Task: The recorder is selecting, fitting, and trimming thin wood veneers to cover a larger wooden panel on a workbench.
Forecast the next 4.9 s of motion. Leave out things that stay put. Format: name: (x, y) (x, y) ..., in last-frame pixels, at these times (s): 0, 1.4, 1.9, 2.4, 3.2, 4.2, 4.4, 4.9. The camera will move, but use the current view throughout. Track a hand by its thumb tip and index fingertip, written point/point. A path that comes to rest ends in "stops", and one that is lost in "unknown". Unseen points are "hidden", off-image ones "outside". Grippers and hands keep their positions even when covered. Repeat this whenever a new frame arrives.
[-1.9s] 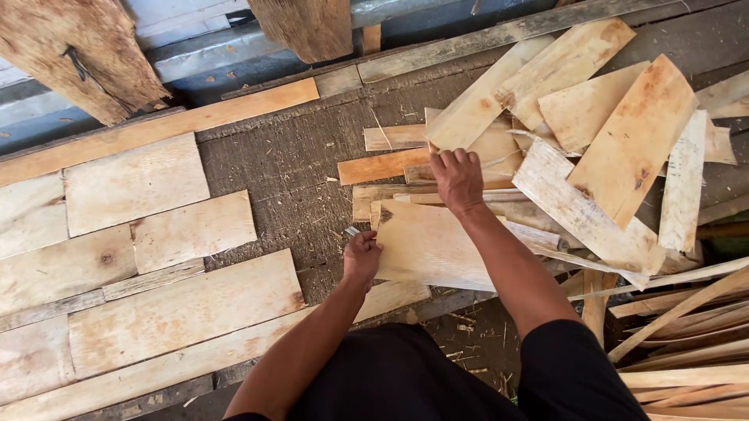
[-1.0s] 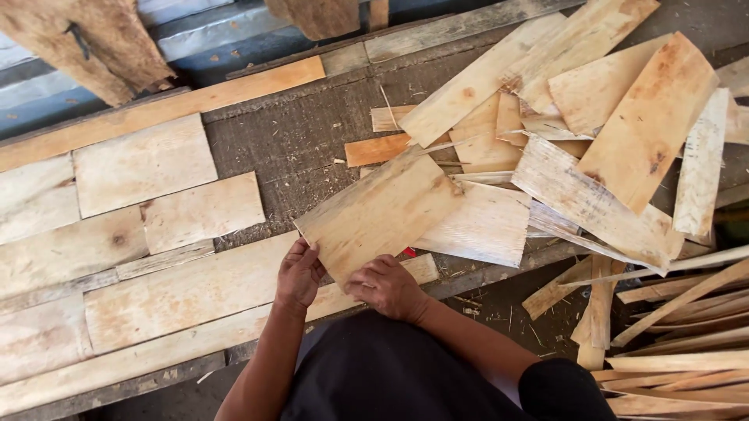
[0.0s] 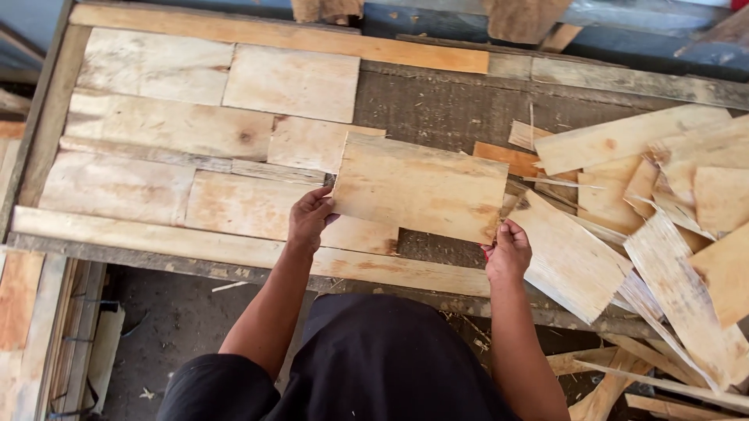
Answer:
rectangular veneer sheet with grey-streaked edge: (421, 187) (318, 157) (361, 175) (363, 177) (361, 177) stops
red utility knife: hidden (479, 235) (468, 237) (477, 224) (432, 197) (430, 216) (436, 218) (427, 191)
left hand: (331, 199)/(331, 189) (250, 200)/(246, 192) (291, 198)/(288, 191) (297, 202)/(290, 197) (417, 233)/(422, 206) (410, 230)/(421, 204) stops
right hand: (502, 224)/(502, 220) (483, 257)/(494, 244) (475, 250)/(482, 239) (473, 234)/(479, 227) (437, 215)/(441, 192) (430, 250)/(435, 216) (440, 240)/(440, 215) (433, 210)/(435, 188)

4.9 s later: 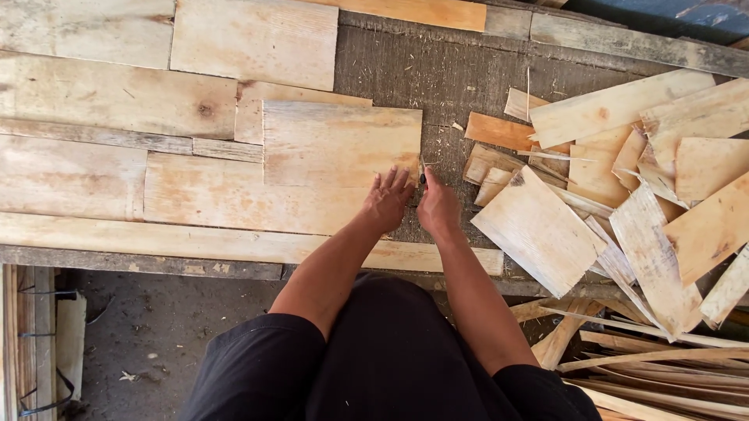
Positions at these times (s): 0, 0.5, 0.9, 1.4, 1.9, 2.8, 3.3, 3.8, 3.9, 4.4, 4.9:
rectangular veneer sheet with grey-streaked edge: (342, 145) (344, 148) (343, 147) (343, 151) (344, 146) (363, 153) (379, 160) (420, 194) (435, 190) (421, 165) (366, 137)
red utility knife: (423, 177) (425, 195) (424, 188) (423, 180) (425, 196) (450, 186) (466, 200) (505, 232) (514, 239) (500, 219) (476, 218)
left hand: (399, 206)/(413, 182) (399, 208)/(413, 181) (399, 212)/(413, 185) (400, 211)/(414, 187) (400, 212)/(415, 187) (290, 188)/(276, 174) (299, 187)/(293, 175) (333, 224)/(330, 213) (334, 216)/(333, 206) (332, 186)/(332, 171) (294, 175)/(289, 162)
right hand: (426, 191)/(428, 165) (430, 216)/(430, 183) (430, 232)/(433, 196) (427, 191)/(431, 165) (431, 223)/(431, 193) (441, 196)/(442, 189) (451, 206)/(460, 194) (491, 234)/(496, 225) (500, 236)/(506, 227) (486, 216)/(493, 208) (467, 221)/(468, 217)

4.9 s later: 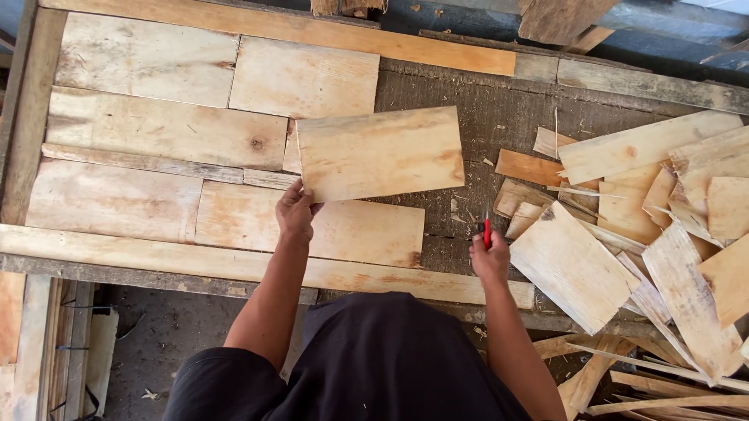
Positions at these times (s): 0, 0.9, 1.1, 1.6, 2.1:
rectangular veneer sheet with grey-streaked edge: (380, 153) (440, 109) stops
left hand: (312, 188)/(307, 175) (374, 124)/(375, 114) (374, 125)/(373, 117) (369, 125)/(367, 120) (369, 124)/(366, 118)

